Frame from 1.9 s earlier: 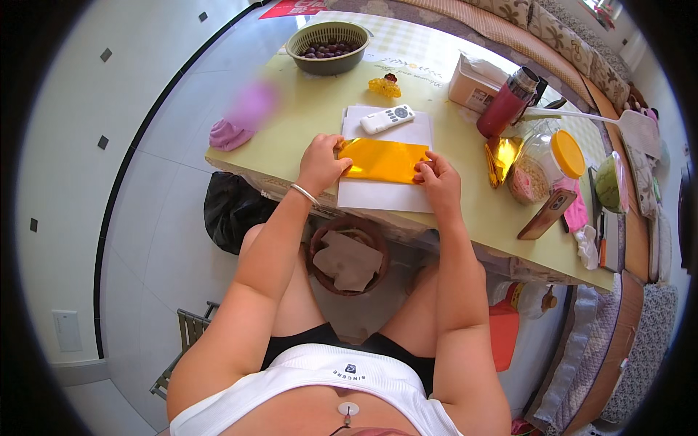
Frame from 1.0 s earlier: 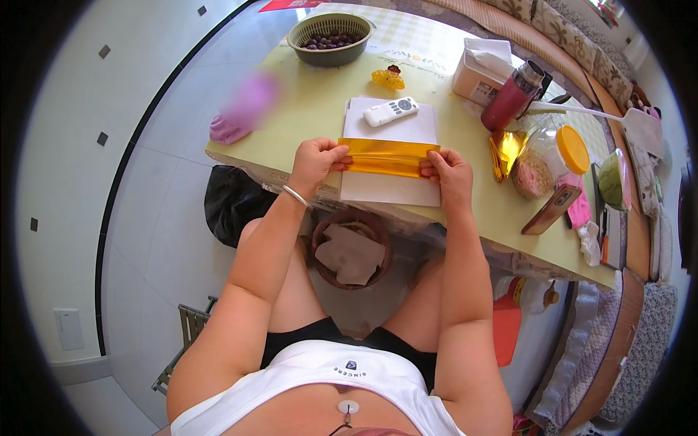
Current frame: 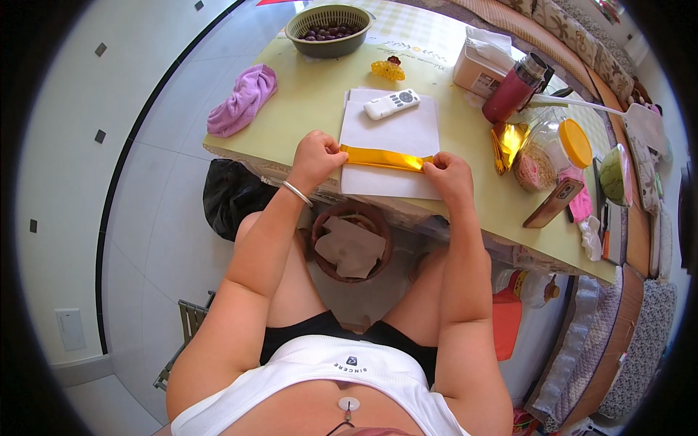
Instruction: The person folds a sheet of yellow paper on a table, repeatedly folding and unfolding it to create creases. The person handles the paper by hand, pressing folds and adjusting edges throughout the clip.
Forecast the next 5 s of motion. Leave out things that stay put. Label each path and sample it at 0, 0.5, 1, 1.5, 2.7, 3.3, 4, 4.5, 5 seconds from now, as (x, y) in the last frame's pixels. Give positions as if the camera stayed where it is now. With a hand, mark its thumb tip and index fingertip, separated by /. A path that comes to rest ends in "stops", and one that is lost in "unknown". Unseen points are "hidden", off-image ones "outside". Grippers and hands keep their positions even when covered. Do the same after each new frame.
gold foil paper sheet with white back: (385, 159) (387, 161) (387, 161) (384, 161) (384, 161) (389, 162) (399, 153) (386, 100) (390, 173)
left hand: (344, 156)/(334, 155) (350, 154)/(371, 140) (356, 161)/(383, 159) (377, 190)/(376, 142) (372, 202)/(359, 148) (374, 182)/(360, 147) (386, 157)/(389, 154) (364, 108)/(369, 102) (359, 149)/(369, 141)
right hand: (427, 165)/(431, 168) (425, 166)/(431, 167) (376, 185)/(383, 154) (372, 200)/(384, 155) (401, 207)/(413, 157) (426, 176)/(428, 163) (422, 160)/(425, 147) (433, 143)/(439, 131) (425, 190)/(410, 175)

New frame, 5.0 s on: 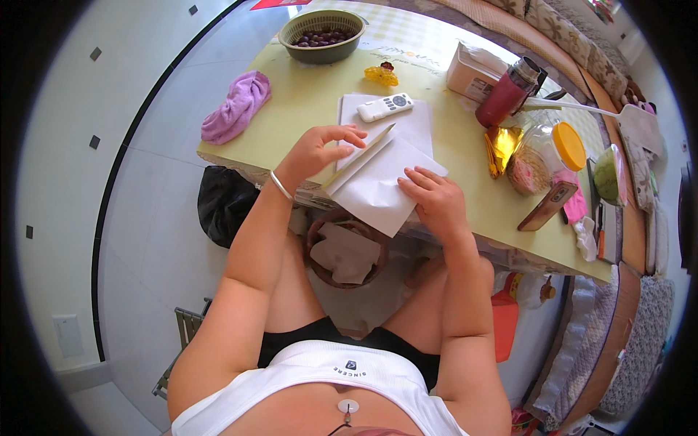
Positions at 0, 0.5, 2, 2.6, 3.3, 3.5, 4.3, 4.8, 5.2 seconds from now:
gold foil paper sheet with white back: (384, 180) (389, 166) (386, 162) (385, 162) (384, 162) (384, 165) (381, 159) (379, 159) (375, 159)
left hand: (352, 156)/(362, 148) (366, 201)/(376, 183) (390, 208)/(384, 165) (391, 210)/(389, 166) (385, 216)/(389, 168) (374, 211)/(373, 164) (361, 182)/(342, 140) (358, 192)/(350, 153) (384, 197)/(386, 186)
right hand: (419, 196)/(404, 181) (409, 196)/(400, 183) (417, 155)/(426, 160) (422, 154)/(429, 156) (381, 204)/(404, 162) (388, 201)/(411, 162) (404, 197)/(402, 180) (403, 197)/(404, 181) (404, 197)/(405, 190)

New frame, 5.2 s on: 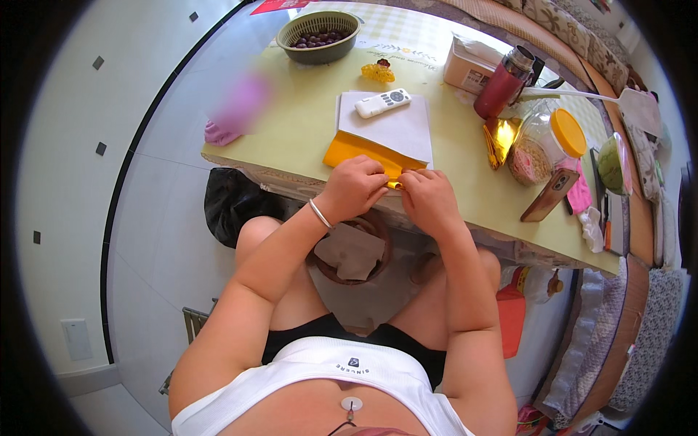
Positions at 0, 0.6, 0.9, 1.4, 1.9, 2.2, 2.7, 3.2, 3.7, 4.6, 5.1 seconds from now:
left hand: (385, 191)/(385, 180) (386, 177)/(379, 174) (386, 177)/(375, 176) (382, 171)/(373, 176) (381, 175)/(371, 181) (369, 182)/(360, 184) (341, 184)/(352, 164) (332, 186)/(347, 180) (340, 187)/(349, 176) (351, 180)/(359, 169) (355, 183)/(362, 179)
right hand: (404, 191)/(405, 184) (405, 172)/(410, 166) (411, 169)/(418, 151) unknown

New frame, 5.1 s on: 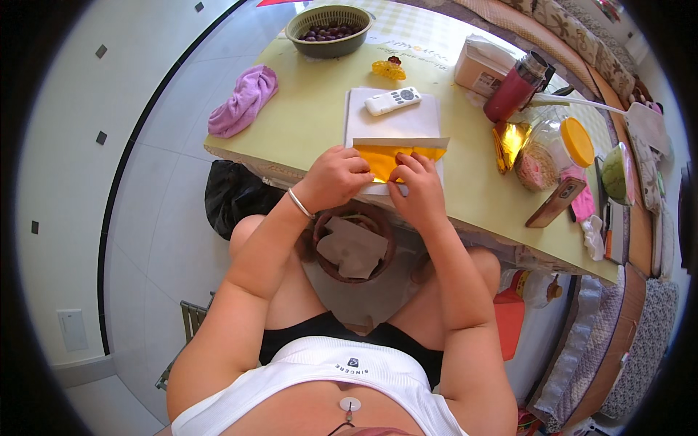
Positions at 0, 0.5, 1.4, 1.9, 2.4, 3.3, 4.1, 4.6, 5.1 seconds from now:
gold foil paper sheet with white back: (390, 158) (391, 156) (395, 153) (395, 152) (394, 153) (400, 161) (404, 165) stops
left hand: (362, 181)/(369, 178) (362, 170)/(366, 158) (365, 150)/(368, 126) (368, 167)/(379, 152) (370, 183)/(377, 160) (383, 155)/(382, 131) (396, 199)/(394, 153) (391, 227)/(404, 162) (390, 216)/(391, 162)
right hand: (392, 182)/(396, 176) (385, 178)/(394, 174) (393, 170)/(391, 151) (390, 169)/(391, 152) (391, 170)/(391, 152) (427, 158)/(423, 140) (415, 175)/(425, 146) (413, 182)/(425, 146) (416, 192)/(425, 154)

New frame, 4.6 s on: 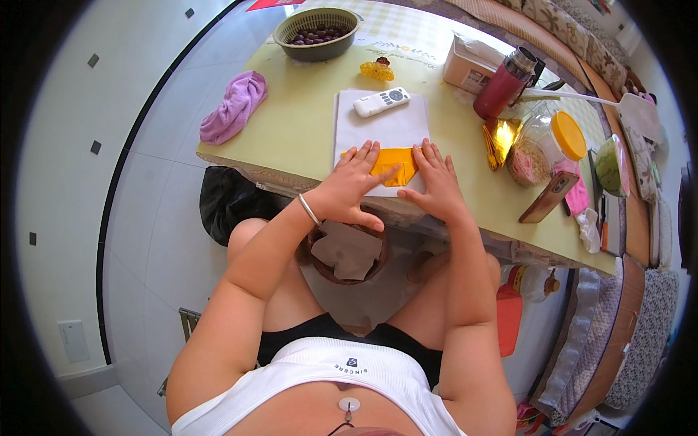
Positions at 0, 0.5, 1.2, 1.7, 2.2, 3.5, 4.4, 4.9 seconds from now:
gold foil paper sheet with white back: (394, 165) (395, 169) (387, 146) (384, 139) (380, 139) (377, 148) (453, 119) (499, 140)
left hand: (384, 227)/(395, 162) (383, 216)/(382, 163) (342, 155)/(343, 150) (335, 143)/(338, 141) (335, 145)/(337, 137) (334, 155)/(335, 151) (405, 126)/(402, 123) (483, 138)/(479, 143)
right hand: (405, 181)/(416, 145) (408, 191)/(416, 154) (423, 165)/(430, 155) (424, 156)/(427, 148) (426, 155)/(422, 145) (417, 160)/(414, 158) (490, 158)/(488, 155) (492, 168)/(485, 167)

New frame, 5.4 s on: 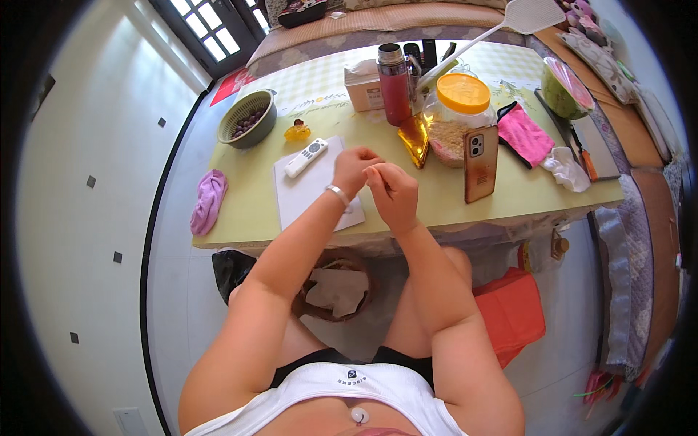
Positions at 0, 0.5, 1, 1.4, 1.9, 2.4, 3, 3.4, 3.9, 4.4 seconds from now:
left hand: (383, 162)/(377, 164) (308, 237)/(307, 229) (306, 222)/(304, 219) (302, 219)/(301, 200) (293, 202)/(288, 205) (295, 200)/(284, 197) (295, 199)/(282, 193) (330, 221)/(318, 190) (339, 232)/(324, 194) (297, 208)/(282, 193)
right hand: (370, 170)/(369, 171) (346, 220)/(337, 202) (361, 194)/(358, 185) (361, 181)/(363, 178) (354, 171)/(359, 175) (353, 168)/(365, 172) (354, 168)/(364, 171) (353, 168)/(364, 170) (328, 207)/(327, 181) (349, 186)/(355, 167)

